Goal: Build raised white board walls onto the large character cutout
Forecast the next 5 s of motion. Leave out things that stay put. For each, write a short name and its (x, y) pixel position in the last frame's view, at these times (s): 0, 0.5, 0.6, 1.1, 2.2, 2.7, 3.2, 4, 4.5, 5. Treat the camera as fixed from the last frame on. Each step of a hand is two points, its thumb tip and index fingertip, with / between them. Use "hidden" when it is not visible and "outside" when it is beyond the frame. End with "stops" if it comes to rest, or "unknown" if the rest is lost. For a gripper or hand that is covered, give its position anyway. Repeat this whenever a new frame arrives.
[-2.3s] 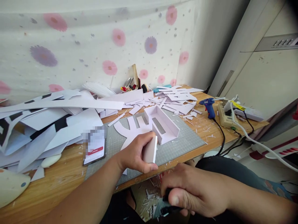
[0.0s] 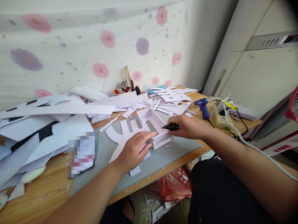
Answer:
black utility knife: (174, 127) (174, 129) (174, 129) (173, 131) (173, 131) (172, 130) (172, 131) (189, 118) (169, 126) (169, 126)
left hand: (149, 144)/(157, 136) (151, 145)/(159, 140) (150, 145)/(159, 140) (150, 145)/(159, 141) (150, 144)/(159, 140) (149, 143)/(158, 139) (149, 143)/(159, 142) (148, 145)/(157, 140) (146, 142)/(152, 140) (146, 144)/(156, 143)
right hand: (172, 132)/(171, 132) (170, 135)/(171, 133) (169, 135)/(170, 133) (170, 137)/(171, 136) (168, 137)/(166, 135) (168, 136)/(165, 135) (168, 137)/(165, 136) (175, 116)/(174, 114) (166, 130)/(163, 128) (163, 137)/(164, 140)

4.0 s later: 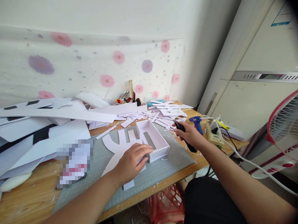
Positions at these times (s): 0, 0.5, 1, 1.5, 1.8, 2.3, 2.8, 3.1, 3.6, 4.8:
small white foam board piece: (159, 153) (158, 154) (156, 155) (156, 156) (156, 156) (156, 156) (157, 148) (142, 158) (134, 147) (136, 162)
black utility knife: (184, 134) (167, 140) (167, 140) (167, 140) (167, 140) (167, 140) (167, 140) (167, 140) (176, 142) (163, 164)
left hand: (145, 157)/(154, 153) (143, 153)/(149, 153) (144, 156)/(153, 155) (144, 156)/(152, 155) (143, 156)/(153, 155) (143, 156)/(153, 154) (146, 158)/(149, 154) (137, 175)/(147, 139) (140, 157)/(137, 135) (139, 180)/(147, 146)
right hand: (172, 131)/(171, 128) (163, 143)/(161, 141) (160, 150)/(161, 154) (158, 153)/(157, 155) (159, 153)/(158, 154) (157, 154)/(156, 156) (158, 144)/(157, 145) (142, 152)/(140, 155) (170, 143)/(170, 135) (159, 152)/(161, 165)

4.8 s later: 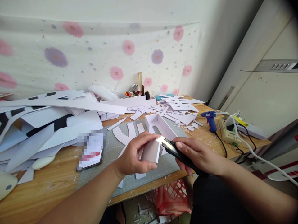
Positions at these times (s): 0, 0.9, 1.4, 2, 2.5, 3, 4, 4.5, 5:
small white foam board piece: (152, 152) (151, 149) (150, 150) (149, 149) (149, 148) (148, 147) (148, 147) (147, 145) (148, 150)
black utility knife: (181, 156) (179, 162) (179, 158) (179, 161) (177, 162) (174, 165) (174, 168) (177, 150) (177, 148)
left hand: (156, 168)/(162, 137) (156, 168)/(161, 137) (155, 169)/(160, 138) (154, 169)/(159, 137) (154, 167)/(158, 137) (153, 164)/(157, 136) (153, 165)/(158, 137) (155, 160)/(154, 136) (155, 167)/(157, 139)
right hand: (175, 144)/(176, 157) (172, 150)/(176, 164) (172, 146)/(174, 161) (170, 149)/(175, 164) (169, 150)/(174, 165) (167, 153)/(173, 168) (165, 158)/(173, 171) (172, 157)/(169, 150) (171, 158)/(168, 151)

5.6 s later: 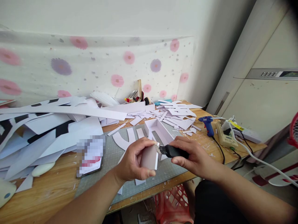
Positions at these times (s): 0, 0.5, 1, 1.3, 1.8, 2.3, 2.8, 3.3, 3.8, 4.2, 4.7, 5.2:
small white foam board piece: (149, 158) (146, 143) (143, 140) (146, 145) (149, 147) (148, 152) (147, 153) (145, 152) (143, 150) (140, 147) (144, 141) (145, 141)
black utility knife: (177, 152) (189, 133) (172, 133) stops
blue hot glue gun: (207, 123) (207, 123) (207, 121) (196, 121) (177, 128) (173, 137) (174, 138) (176, 139) (178, 141) (180, 142) (184, 139) (182, 138)
left hand: (156, 178)/(159, 146) (143, 143)/(151, 131) (138, 132)/(148, 132) (144, 134)/(150, 137) (150, 141)/(150, 145) (149, 146)/(152, 148) (149, 149)/(152, 150) (148, 147)/(150, 150) (145, 145)/(146, 148) (143, 141)/(145, 144) (142, 135)/(146, 132) (143, 136)/(147, 134)
right hand: (171, 161)/(167, 152) (185, 131)/(184, 128) (207, 128)/(212, 126) (201, 127)/(201, 123) (179, 137)/(176, 138) (178, 148)/(177, 149) (177, 150)/(176, 149) (178, 151)/(177, 152) (180, 155)/(180, 155) (183, 157)/(183, 157) (180, 149)/(178, 147) (178, 147)/(180, 146)

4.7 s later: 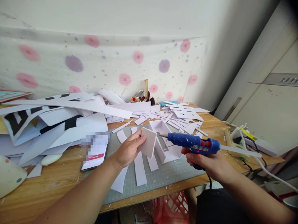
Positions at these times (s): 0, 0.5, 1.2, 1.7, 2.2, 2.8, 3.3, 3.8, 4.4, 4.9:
small white foam board piece: (148, 142) (149, 142) (148, 141) (145, 137) (144, 133) (146, 131) (145, 131) (144, 130) (145, 132) (147, 135)
blue hot glue gun: (195, 145) (195, 144) (192, 147) (190, 150) (192, 150) (195, 147) (190, 150) (185, 154) (197, 148) (199, 149)
left hand: (146, 135)/(151, 133) (147, 136)/(151, 134) (146, 135)/(150, 132) (144, 133)/(145, 133) (142, 130)/(142, 132) (143, 131)/(145, 131) (142, 131)/(144, 131) (141, 131)/(143, 131) (142, 132)/(144, 132) (144, 134)/(146, 135)
right hand: (185, 154)/(183, 152) (183, 151)/(185, 151) (182, 157)/(186, 158) (181, 159)/(184, 162) (184, 158)/(183, 155) (184, 155)/(189, 158) (181, 158)/(183, 161) (176, 161)/(186, 165) (183, 156)/(185, 156) (188, 159)/(187, 152)

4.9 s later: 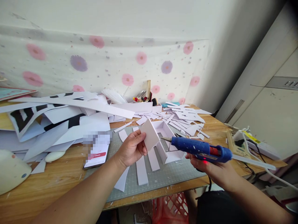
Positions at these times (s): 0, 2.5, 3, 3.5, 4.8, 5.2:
small white foam board piece: (149, 134) (149, 134) (150, 136) (150, 136) (175, 144) (176, 148)
blue hot glue gun: (202, 150) (219, 132) (219, 132) (219, 132) (224, 135) (224, 135)
left hand: (147, 134)/(149, 135) (146, 129)/(147, 132) (146, 131)/(147, 134) (147, 131)/(147, 134) (159, 154)/(168, 150) (155, 151)/(166, 150)
right hand: (190, 159)/(190, 153) (218, 139)/(218, 135) (217, 141)/(216, 136) (215, 141)/(223, 133) (184, 142)/(182, 142) (184, 144)/(181, 144)

